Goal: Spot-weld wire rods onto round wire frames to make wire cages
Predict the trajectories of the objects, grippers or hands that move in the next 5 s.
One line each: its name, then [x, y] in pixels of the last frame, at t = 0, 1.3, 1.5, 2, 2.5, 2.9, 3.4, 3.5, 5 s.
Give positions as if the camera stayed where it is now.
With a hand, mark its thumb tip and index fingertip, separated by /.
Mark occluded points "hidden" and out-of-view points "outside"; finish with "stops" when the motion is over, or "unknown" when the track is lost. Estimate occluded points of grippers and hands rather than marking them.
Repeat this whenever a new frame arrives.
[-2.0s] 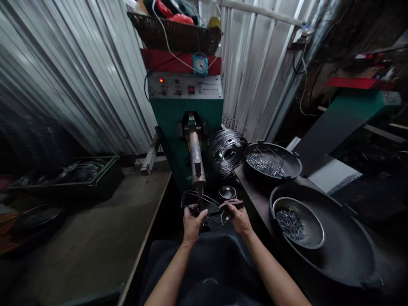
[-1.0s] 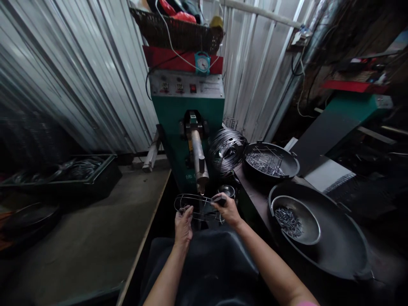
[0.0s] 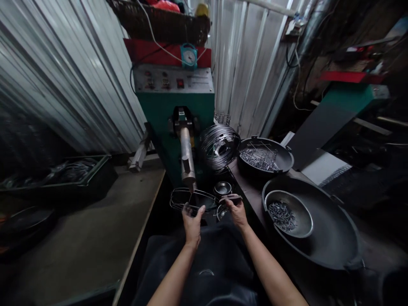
round wire rack frame: hidden [189, 202] [190, 201] [194, 201] [194, 204] [191, 202] [191, 201] [190, 201] [178, 217]
dark metal hand tool: [232, 200] [204, 191] [219, 195] [228, 196] [224, 204] [209, 196] [211, 189] [228, 188] hidden
right hand: [226, 198]/[228, 196] [202, 193]/[204, 190] [215, 195]/[216, 192] [221, 202]/[223, 197] [216, 205]/[217, 200] [204, 198]/[205, 196] [210, 190]/[211, 187] [224, 188]/[225, 186] [323, 281]/[310, 274]

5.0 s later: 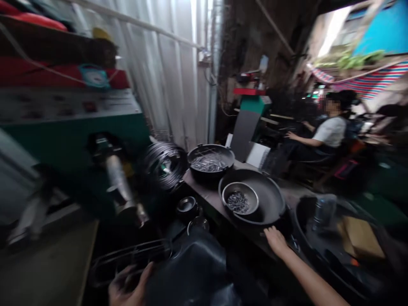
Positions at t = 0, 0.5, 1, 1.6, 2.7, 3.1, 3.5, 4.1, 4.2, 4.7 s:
round wire rack frame: [131, 260] [139, 261] [148, 262] [155, 265] hidden hidden [155, 289] [160, 280] [160, 276] [154, 241]
right hand: [272, 234]/[265, 234] [278, 237]/[270, 231] [200, 240]/[199, 229] [177, 248]/[172, 243] unknown

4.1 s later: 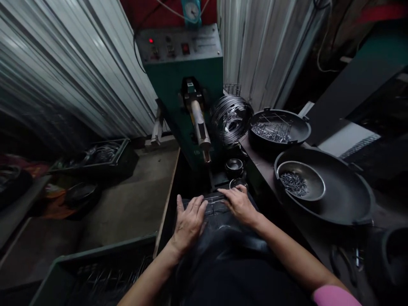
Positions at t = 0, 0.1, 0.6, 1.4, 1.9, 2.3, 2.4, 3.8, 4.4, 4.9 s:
round wire rack frame: [214, 205] [214, 202] [212, 179] [213, 177] [212, 175] [209, 172] [209, 172] [210, 171] [195, 177] hidden
left hand: [204, 217]/[209, 203] [203, 214]/[209, 200] [198, 178]/[204, 165] [200, 169]/[207, 155] [198, 168]/[206, 152] [189, 197]/[185, 193] [189, 202]/[184, 198] [212, 186]/[217, 184] [201, 195]/[201, 196] unknown
right hand: [222, 199]/[217, 192] [222, 198]/[217, 192] [221, 171]/[214, 167] [220, 165]/[217, 161] [220, 170]/[218, 163] [242, 208]/[238, 207] [233, 220]/[229, 218] [250, 208]/[250, 206] [247, 207]/[249, 207] [245, 214]/[243, 213]

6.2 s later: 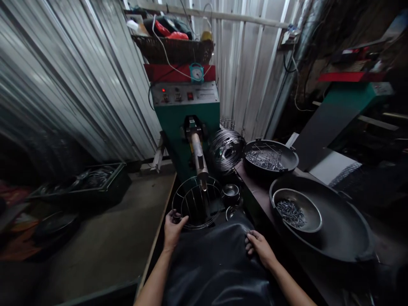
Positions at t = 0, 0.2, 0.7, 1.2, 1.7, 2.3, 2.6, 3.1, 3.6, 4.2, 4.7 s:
round wire rack frame: [198, 202] [199, 202] [195, 192] [192, 191] [189, 192] [189, 191] [189, 191] [190, 191] [191, 190] stops
left hand: [187, 216]/[176, 210] [185, 212]/[178, 211] [181, 196]/[175, 201] [176, 194]/[170, 199] [174, 195]/[166, 200] [174, 193]/[167, 198] [174, 191]/[167, 197] [174, 191]/[169, 196] [175, 191]/[168, 197] [178, 190]/[170, 195] [179, 188]/[172, 194]
right hand: [246, 234]/[247, 236] [246, 234]/[247, 236] [234, 206]/[232, 206] [213, 197]/[212, 198] [209, 198]/[208, 199] [209, 196]/[208, 197] [208, 194]/[207, 195] [215, 191]/[213, 191] [226, 217]/[226, 218] [209, 200]/[206, 200] [208, 197]/[207, 197]

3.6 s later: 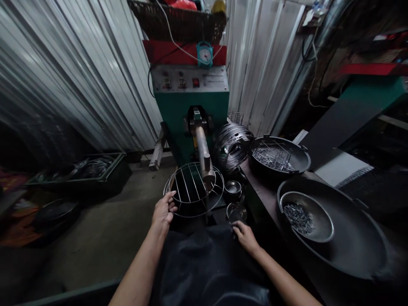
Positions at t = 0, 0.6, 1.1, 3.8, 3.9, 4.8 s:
right hand: [231, 221]/[231, 223] [213, 203]/[210, 203] [213, 199]/[211, 199] [290, 220]/[288, 207] [291, 220]/[288, 207] [311, 215]/[311, 212]

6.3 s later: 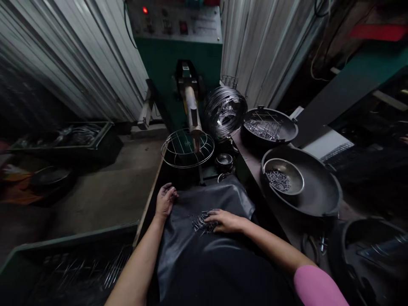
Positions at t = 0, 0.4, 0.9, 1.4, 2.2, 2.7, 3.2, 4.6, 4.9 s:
handful of short wire rods: [204, 222] [208, 220] [210, 213] [204, 216] [205, 211] stops
left hand: [174, 189]/[170, 185] [188, 201]/[186, 192] [202, 224]/[206, 219] [171, 194]/[167, 190] [162, 149]/[163, 151] [170, 147]/[167, 151] unknown
right hand: [214, 232]/[204, 222] [224, 219]/[219, 213] [215, 220]/[213, 218] [210, 209]/[208, 210] [225, 198]/[222, 198] [215, 203]/[215, 204] [212, 207]/[210, 207] [221, 178]/[218, 180] [202, 162]/[200, 163]

